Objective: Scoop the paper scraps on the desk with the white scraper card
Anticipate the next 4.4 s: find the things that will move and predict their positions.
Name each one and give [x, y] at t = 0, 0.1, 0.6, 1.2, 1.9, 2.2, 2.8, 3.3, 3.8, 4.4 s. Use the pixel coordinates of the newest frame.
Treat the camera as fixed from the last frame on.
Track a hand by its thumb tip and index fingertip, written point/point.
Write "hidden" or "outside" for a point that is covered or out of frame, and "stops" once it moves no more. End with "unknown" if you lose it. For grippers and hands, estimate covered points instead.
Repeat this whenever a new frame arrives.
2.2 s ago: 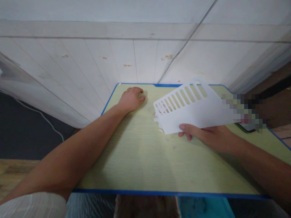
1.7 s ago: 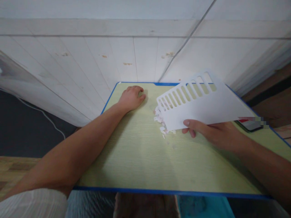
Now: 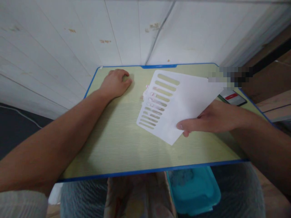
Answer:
white slotted scraper card: [177, 104] [177, 111] [176, 115] [176, 118] [186, 85] [176, 98] [174, 113] [171, 128] [169, 123] [187, 81]
right hand: [176, 131]/[184, 132] [177, 138]/[187, 138] [182, 140]/[190, 145] [184, 143]/[192, 147] [173, 112]/[184, 120] [173, 126]/[181, 129] [179, 137]/[178, 135] [183, 151]/[180, 150] [180, 147]/[179, 146] [170, 109]/[179, 118]

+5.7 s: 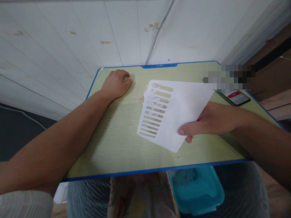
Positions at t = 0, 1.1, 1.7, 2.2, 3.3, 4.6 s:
white slotted scraper card: [174, 113] [185, 88] [183, 86] [192, 88] [192, 101] [192, 97]
left hand: [133, 79]/[130, 77] [131, 81]/[131, 78] [130, 81]/[130, 78] [125, 88]/[127, 85] [149, 119]/[155, 113] [147, 113]/[150, 114]
right hand: [178, 136]/[178, 136] [171, 107]/[182, 118] [170, 103]/[179, 114] [176, 106]/[176, 112] [175, 114]/[177, 119] [172, 104]/[172, 107]

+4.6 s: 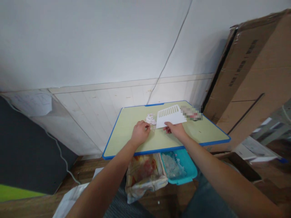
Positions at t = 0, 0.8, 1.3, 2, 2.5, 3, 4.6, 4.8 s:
white slotted scraper card: [170, 117] [167, 106] [173, 103] [180, 110] [178, 117] [176, 122] [182, 119] [176, 108]
left hand: [148, 127]/[150, 128] [144, 121]/[146, 122] [145, 113]/[145, 110] [142, 116]/[141, 111] [143, 116]/[141, 113] [143, 117]/[142, 116] [140, 117]/[139, 115] [140, 117]/[139, 115]
right hand: [162, 122]/[162, 124] [162, 112]/[164, 117] [168, 110]/[170, 113] [174, 117]/[174, 120] [173, 124]/[173, 131] [167, 129]/[169, 135] [175, 125]/[178, 128] [170, 116]/[171, 118]

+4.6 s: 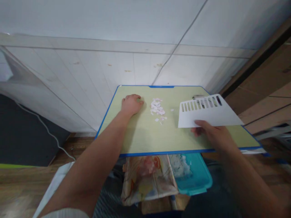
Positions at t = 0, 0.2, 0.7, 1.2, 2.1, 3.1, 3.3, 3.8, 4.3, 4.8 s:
white slotted scraper card: [206, 113] [197, 97] [205, 117] [207, 128] [189, 104] [205, 127] [206, 127] [191, 106] [183, 113] [197, 119]
right hand: [194, 120]/[196, 125] [185, 106]/[185, 108] [192, 124]/[197, 133] [200, 134]/[207, 143] [178, 113]/[179, 118] [195, 135]/[201, 142] [196, 135]/[202, 143] [178, 117]/[180, 123] [173, 123]/[175, 133] [185, 129]/[190, 139]

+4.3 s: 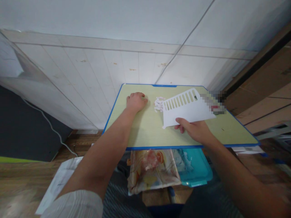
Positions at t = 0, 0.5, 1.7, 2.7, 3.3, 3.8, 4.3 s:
white slotted scraper card: [186, 110] [199, 116] [188, 105] [198, 115] [200, 118] [210, 129] [200, 120]
right hand: [177, 119]/[179, 129] [188, 125]/[192, 134] [178, 113]/[179, 119] [184, 123]/[187, 135] [185, 126]/[187, 136] [192, 136]/[191, 145] [185, 126]/[184, 136]

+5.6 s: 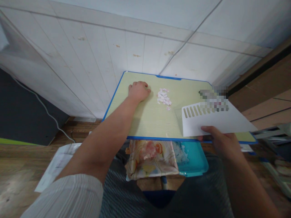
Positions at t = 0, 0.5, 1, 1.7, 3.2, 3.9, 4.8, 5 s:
white slotted scraper card: hidden [200, 113] [197, 116] [199, 121] [160, 91] [199, 94] [200, 89] [204, 99]
pile of paper scraps: [164, 97] [164, 97] [164, 97] [164, 97] [162, 100] [163, 106] [165, 102] [164, 103]
left hand: [149, 90]/[148, 87] [149, 90]/[148, 87] [148, 90]/[148, 87] [149, 90]/[148, 88] [143, 88]/[143, 88] [144, 89]/[144, 89] [143, 86]/[144, 87] [143, 86]/[145, 88]

